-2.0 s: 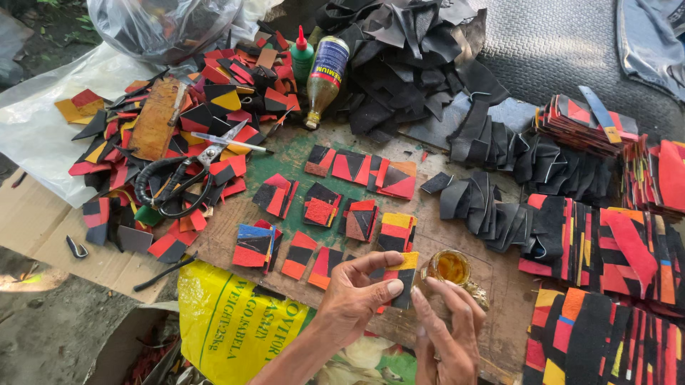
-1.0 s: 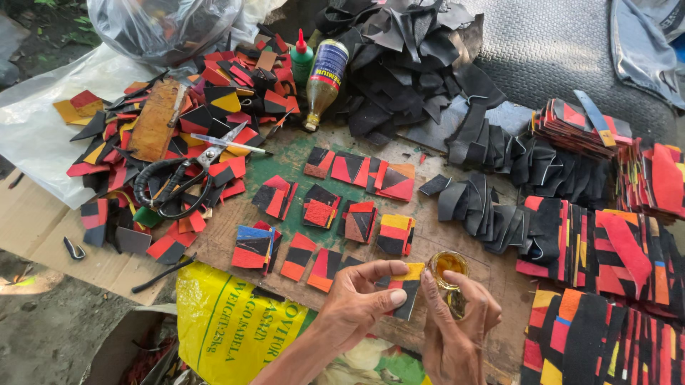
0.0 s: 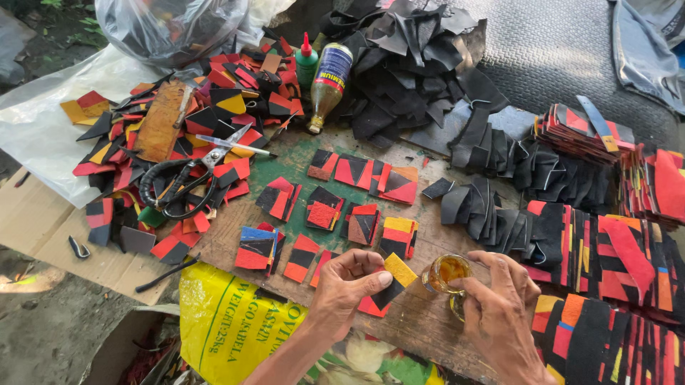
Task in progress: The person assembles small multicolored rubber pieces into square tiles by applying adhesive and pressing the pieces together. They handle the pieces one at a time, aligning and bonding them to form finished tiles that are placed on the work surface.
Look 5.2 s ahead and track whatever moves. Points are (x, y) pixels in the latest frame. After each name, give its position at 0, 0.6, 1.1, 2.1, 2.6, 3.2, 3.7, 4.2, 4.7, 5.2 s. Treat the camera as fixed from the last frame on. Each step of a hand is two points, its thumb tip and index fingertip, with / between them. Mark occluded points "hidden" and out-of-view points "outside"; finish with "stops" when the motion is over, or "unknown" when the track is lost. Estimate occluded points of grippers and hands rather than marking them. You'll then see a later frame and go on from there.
yellow, black and red rubber tile: (392, 280) (376, 277) (398, 277) (392, 265) (396, 274) (326, 162) (328, 164) (326, 161) stops
left hand: (387, 276)/(381, 258) (384, 281)/(376, 243) (394, 292)/(400, 271) (393, 279)/(396, 255) (391, 284)/(397, 261) (329, 173)/(331, 158) (326, 163)/(332, 151) (339, 158)/(338, 146) (386, 179)/(393, 156) (379, 175)/(387, 160)
right hand: (471, 295)/(456, 284) (477, 295)/(461, 283) (410, 332)/(429, 261) (418, 327)/(409, 286) (423, 316)/(408, 276) (497, 291)/(492, 262) (488, 291)/(472, 260) (478, 299)/(452, 269) (488, 295)/(450, 267) (480, 302)/(455, 281)

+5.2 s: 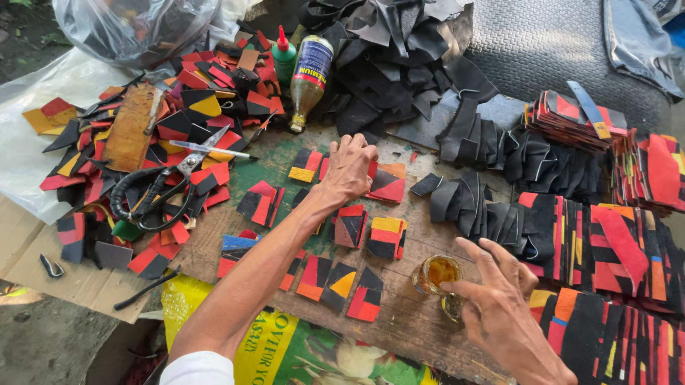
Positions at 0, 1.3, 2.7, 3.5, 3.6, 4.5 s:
narrow red and black rubber piece: (371, 171) (389, 294) (387, 280) (396, 305) (392, 295) (377, 289)
left hand: (365, 177)/(373, 161) (384, 297)/(389, 276) (384, 288)/(389, 260) (391, 310)/(396, 277) (389, 302)/(389, 267) (377, 287)/(377, 243)
right hand: (470, 309)/(444, 288) (429, 317)/(433, 280) (420, 327)/(405, 294) (457, 294)/(438, 271) (475, 301)/(452, 280) (429, 313)/(423, 282)

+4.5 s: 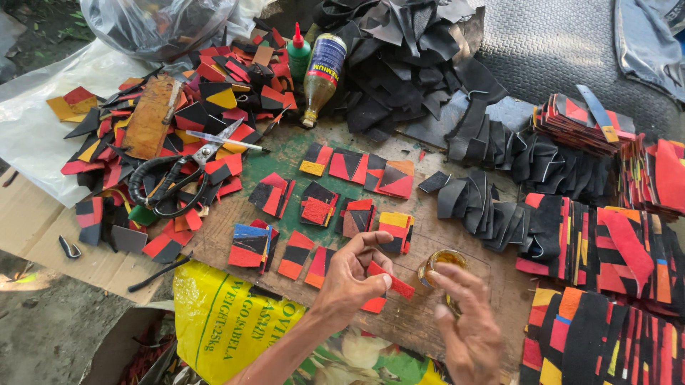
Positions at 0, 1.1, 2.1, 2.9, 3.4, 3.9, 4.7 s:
narrow red and black rubber piece: (391, 280) (407, 283) (403, 276) (347, 192) (326, 163) stops
left hand: (389, 280)/(388, 239) (397, 293)/(406, 266) (396, 283)/(401, 260) (348, 206)/(352, 188) (322, 163)/(328, 149) (320, 161)/(332, 143) (393, 189)/(398, 158)
right hand: (439, 308)/(434, 277) (410, 323)/(426, 264) (421, 312)/(412, 276) (459, 304)/(438, 287) (472, 300)/(455, 287) (475, 295)/(457, 284) (460, 303)/(458, 285)

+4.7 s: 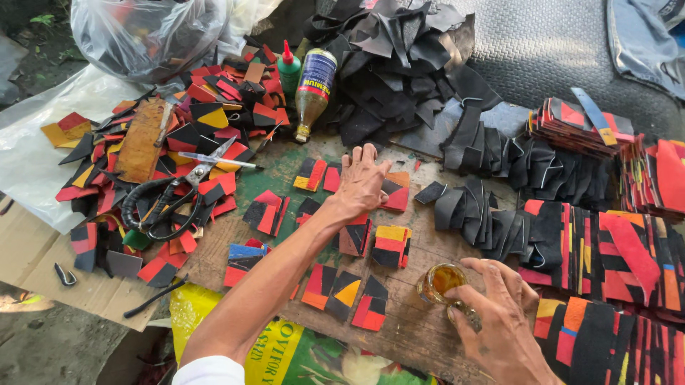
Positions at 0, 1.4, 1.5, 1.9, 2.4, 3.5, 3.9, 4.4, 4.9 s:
orange, black and red rubber tile: (395, 190) (418, 302) (416, 315) (412, 339) (399, 312) (388, 297) (384, 291) (384, 291) (394, 304)
left hand: (385, 198)/(389, 167) (409, 294)/(408, 284) (409, 305)/(412, 296) (402, 325)/(409, 312) (402, 320)/(407, 288) (395, 306)/(396, 275) (393, 297)/(391, 266) (393, 298)/(391, 267) (401, 313)/(402, 281)
right hand: (455, 315)/(452, 298) (445, 289)/(480, 237) (437, 301)/(462, 240) (443, 320)/(468, 261) (427, 329)/(438, 292) (419, 337)/(416, 307) (417, 341)/(409, 314) (412, 347)/(413, 297) (420, 340)/(432, 279)

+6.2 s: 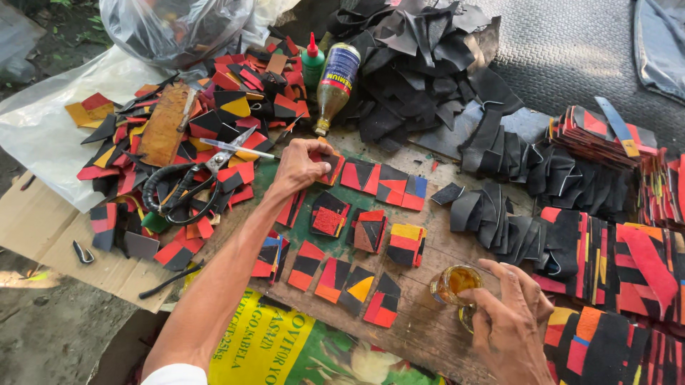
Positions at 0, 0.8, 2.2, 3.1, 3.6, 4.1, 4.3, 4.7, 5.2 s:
red and black rubber tile: (356, 174) (356, 174) (362, 174) (381, 300) (401, 310) (399, 308) (402, 309) (390, 290) (405, 314)
left hand: (326, 167)/(328, 151) (344, 167)/(344, 150) (351, 165)/(357, 152) (379, 300)/(379, 274) (407, 324)/(407, 290) (405, 323)/(406, 291) (408, 321)/(408, 290) (397, 301)/(396, 270) (408, 329)/(409, 296)
right hand: (482, 313)/(467, 299) (486, 314)/(470, 297) (480, 318)/(459, 297) (464, 318)/(476, 296) (411, 348)/(432, 287) (408, 351)/(425, 294) (418, 347)/(429, 296) (426, 357)/(415, 314) (421, 345)/(433, 290)

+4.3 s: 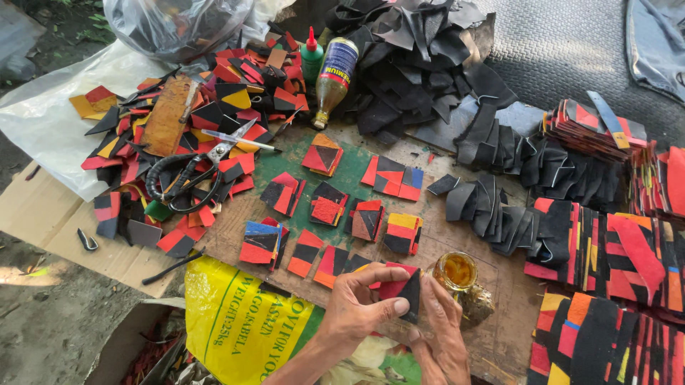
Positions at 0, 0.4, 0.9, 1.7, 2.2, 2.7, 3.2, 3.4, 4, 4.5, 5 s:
red and black rubber tile: (399, 291) (388, 273) (401, 296) (367, 251) (405, 241) (460, 250) (461, 255) (457, 250) stops
narrow red rubber strip: (370, 171) (370, 171) (370, 171) (370, 171) (370, 171) (370, 171) (370, 171) (370, 171) (375, 167) (382, 205) (443, 298)
small glass jar of adhesive: (455, 273) (455, 273) (455, 273) (455, 273) (455, 273) (474, 306) (471, 304) (470, 306) (469, 308) (469, 303) (473, 301)
left hand: (405, 306)/(406, 277) (394, 286)/(394, 258) (406, 313)/(407, 282) (372, 263)/(367, 235) (396, 244)/(401, 229) (455, 243)/(462, 231) (447, 248)/(452, 246) (451, 224)/(451, 217) (375, 173)/(367, 162) (401, 233)/(393, 230) (433, 311)/(440, 287)
right hand: (415, 334)/(426, 283) (423, 341)/(412, 299) (419, 330)/(429, 277) (469, 316)/(520, 274) (447, 298)/(509, 248) (472, 333)/(511, 293) (497, 344)/(475, 320) (497, 343)/(476, 318) (483, 336)/(476, 320) (482, 332)/(483, 317) (441, 335)/(466, 284)

